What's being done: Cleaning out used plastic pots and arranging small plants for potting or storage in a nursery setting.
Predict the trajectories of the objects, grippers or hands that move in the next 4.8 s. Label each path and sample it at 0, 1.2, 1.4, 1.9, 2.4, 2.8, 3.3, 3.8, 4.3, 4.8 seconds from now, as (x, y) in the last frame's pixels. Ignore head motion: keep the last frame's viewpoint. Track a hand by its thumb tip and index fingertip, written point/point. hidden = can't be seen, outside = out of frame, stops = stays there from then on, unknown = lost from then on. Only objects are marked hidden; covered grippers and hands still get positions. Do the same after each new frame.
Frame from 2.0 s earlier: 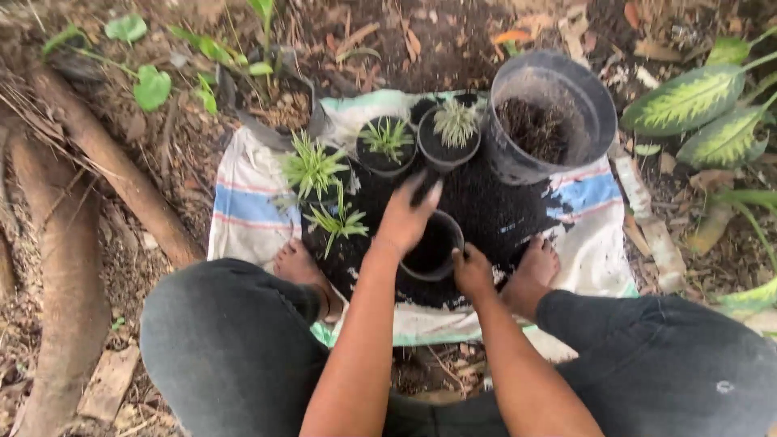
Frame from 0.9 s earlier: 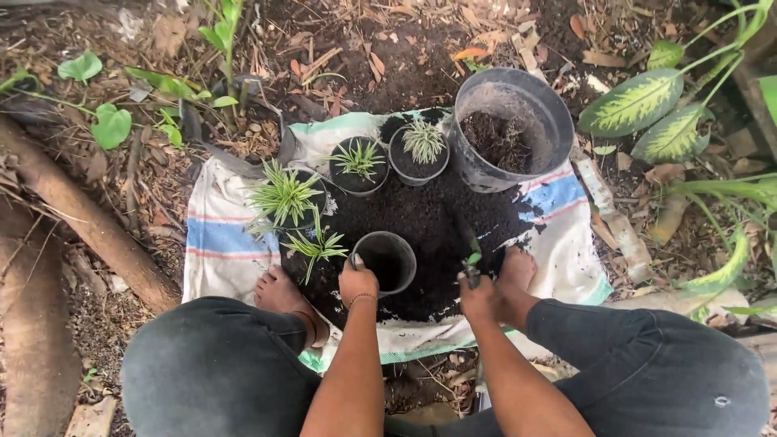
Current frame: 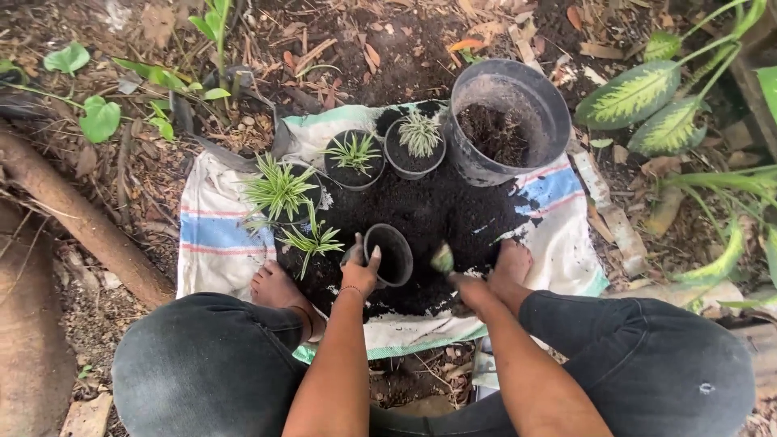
green garden trowel: (444, 261) (458, 249) (480, 231) (455, 253) (463, 236) (446, 218) (475, 232) (437, 265) (450, 248) (454, 248)
left hand: (379, 244)/(359, 235) (367, 257)/(361, 253) (365, 258)/(358, 253) (374, 266)/(365, 265) (370, 251)/(363, 249) (362, 276)/(351, 266) (358, 271)/(353, 263) (366, 245)/(355, 244) (364, 242)/(357, 253) (355, 248)/(354, 250)
right hand: (454, 275)/(452, 281) (466, 278)/(482, 269) (471, 262)/(483, 256) (452, 268)/(460, 268) (468, 268)/(473, 270) (453, 252)/(460, 233) (461, 268)/(469, 250) (432, 293)/(443, 285) (453, 278)/(463, 261) (453, 268)/(462, 261)

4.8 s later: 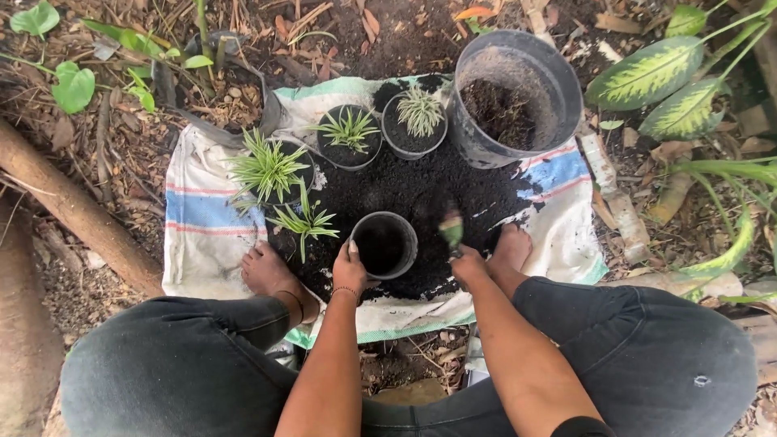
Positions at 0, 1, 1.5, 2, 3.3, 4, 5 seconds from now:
small dark plastic pot: (382, 245) (376, 247) (370, 239) (381, 241) (391, 226) (397, 228) (389, 250)
green garden trowel: (453, 233) (467, 228) (429, 261) (445, 252) (458, 240) (456, 238) (435, 249)
left hand: (353, 237)/(351, 238) (353, 262)/(341, 256) (358, 262)/(332, 255) (357, 252)/(347, 240) (371, 240)/(353, 221) (384, 242)/(367, 225) (384, 266)/(364, 245)
right hand: (452, 253)/(461, 246) (454, 265)/(466, 258) (414, 295)/(419, 293) (431, 285)/(438, 281) (444, 277)/(454, 276) (435, 264)/(456, 257) (428, 270)/(438, 265)

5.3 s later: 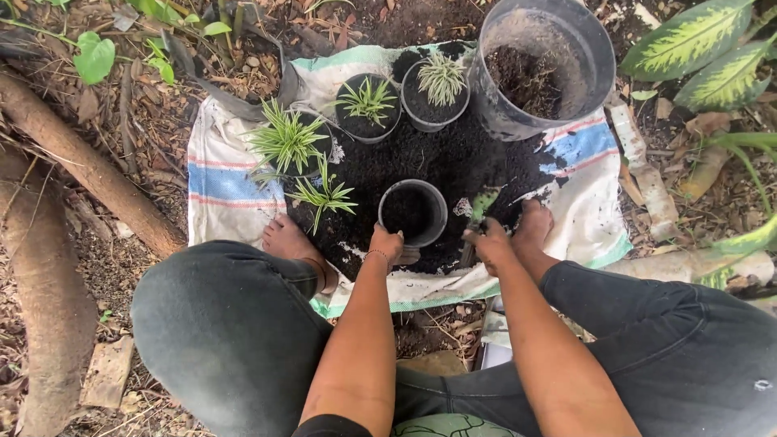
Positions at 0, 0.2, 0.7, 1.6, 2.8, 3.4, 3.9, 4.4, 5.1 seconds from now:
green garden trowel: (482, 204) (463, 210) (510, 206) (465, 204) (463, 221) (452, 234) (459, 225) (481, 203) (476, 200)
left hand: (413, 235)/(389, 226) (417, 229)/(393, 224) (384, 223)/(375, 202) (402, 222)/(384, 199) (381, 208)/(375, 202) (379, 222)/(371, 215) (385, 203)/(381, 194) (375, 210)/(373, 201) (390, 216)/(386, 207)
right hand: (462, 231)/(482, 225) (458, 241)/(473, 224) (492, 215)/(504, 217) (471, 235)/(482, 220) (449, 249)/(464, 237) (447, 267)/(453, 264) (442, 256)/(454, 248) (462, 233)/(476, 226) (474, 232)/(481, 221)

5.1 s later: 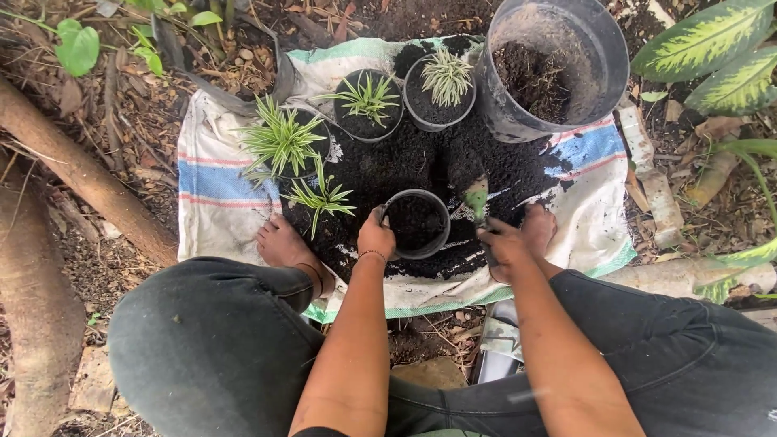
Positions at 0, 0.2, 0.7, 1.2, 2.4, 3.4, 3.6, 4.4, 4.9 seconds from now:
small dark plastic pot: (415, 223) (416, 219) (414, 235) (391, 229) (413, 229) (428, 228) (428, 226) (421, 228) (427, 230)
green garden trowel: (477, 202) (472, 204) (454, 237) (436, 243) (443, 198) stops
left hand: (387, 218)/(383, 207) (391, 228)/(381, 210) (382, 227)/(376, 227) (370, 248)/(368, 255) (389, 218)/(382, 220) (396, 217)/(394, 221) (399, 216)/(395, 223) (403, 223)/(396, 220) (399, 225)/(395, 222)
right hand: (474, 232)/(481, 221) (488, 228)/(497, 210) (453, 264)/(459, 256) (434, 267)/(440, 258) (427, 223)/(420, 207) (412, 236)/(414, 212) (412, 242)/(408, 221) (449, 215)/(448, 206) (419, 233)/(416, 220)

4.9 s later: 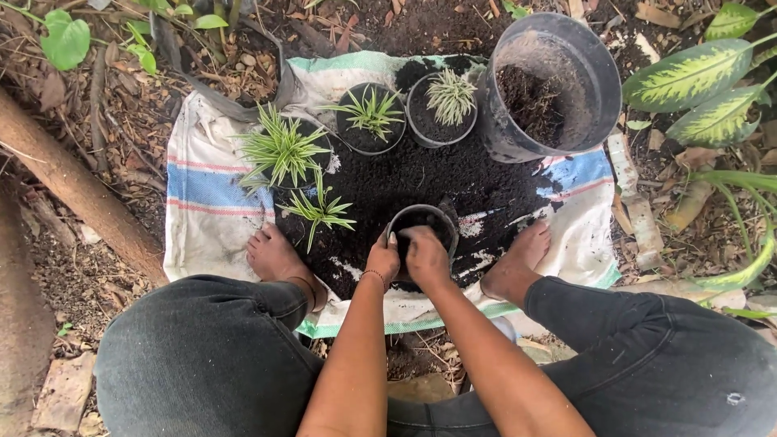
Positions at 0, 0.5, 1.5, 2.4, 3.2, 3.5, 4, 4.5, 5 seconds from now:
left hand: (394, 232)/(390, 228) (395, 233)/(390, 226) (404, 226)/(396, 227) (395, 234)/(385, 231) (392, 237)/(382, 232) (393, 264)/(395, 256) (410, 247)/(395, 226) (396, 236)/(386, 227) (392, 241)/(383, 229)
right hand: (414, 241)/(411, 228) (407, 247)/(412, 225) (416, 239)/(417, 224) (436, 214)/(438, 212) (414, 251)/(439, 225) (418, 256)/(430, 237) (410, 255)/(406, 237) (420, 242)/(422, 222) (414, 257)/(406, 245)

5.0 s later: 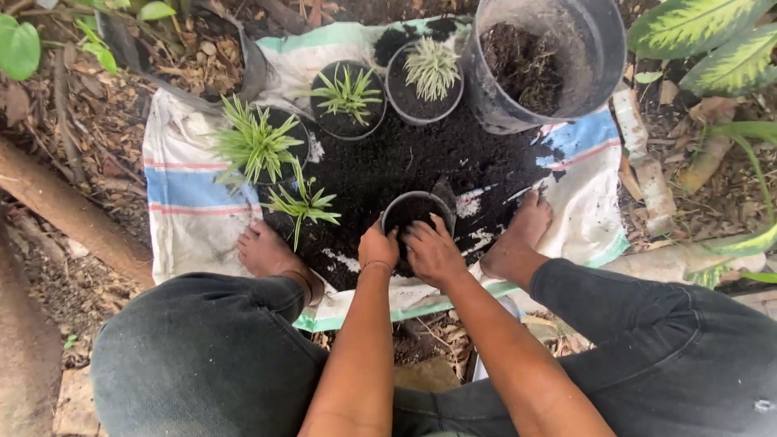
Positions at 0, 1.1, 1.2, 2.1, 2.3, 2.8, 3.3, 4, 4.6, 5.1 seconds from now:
small dark plastic pot: (416, 225) (421, 222) (421, 222) (408, 224) (402, 218) (384, 212) (373, 219) (369, 218) (372, 222) (376, 218)
small unpotted spider plant: (302, 206) (302, 206) (302, 206) (322, 185) (346, 182) (388, 217) (397, 223) (391, 212) (389, 227) (385, 219)
left hand: (391, 232)/(382, 221) (365, 214)/(363, 223) (361, 221)/(351, 224) (323, 214)/(317, 205) (366, 185)/(348, 177) (376, 230)/(378, 221) (373, 225)/(377, 221) (373, 223)/(365, 206) (373, 227)/(369, 215) (364, 242)/(348, 205)
right hand: (415, 247)/(406, 236) (459, 193)/(466, 178) (460, 191)/(479, 170) (436, 222)/(443, 224) (431, 220)/(432, 225) (412, 223)/(415, 230) (405, 225)/(407, 224) (393, 219)/(405, 215) (401, 235)/(409, 216) (404, 228)/(413, 214)

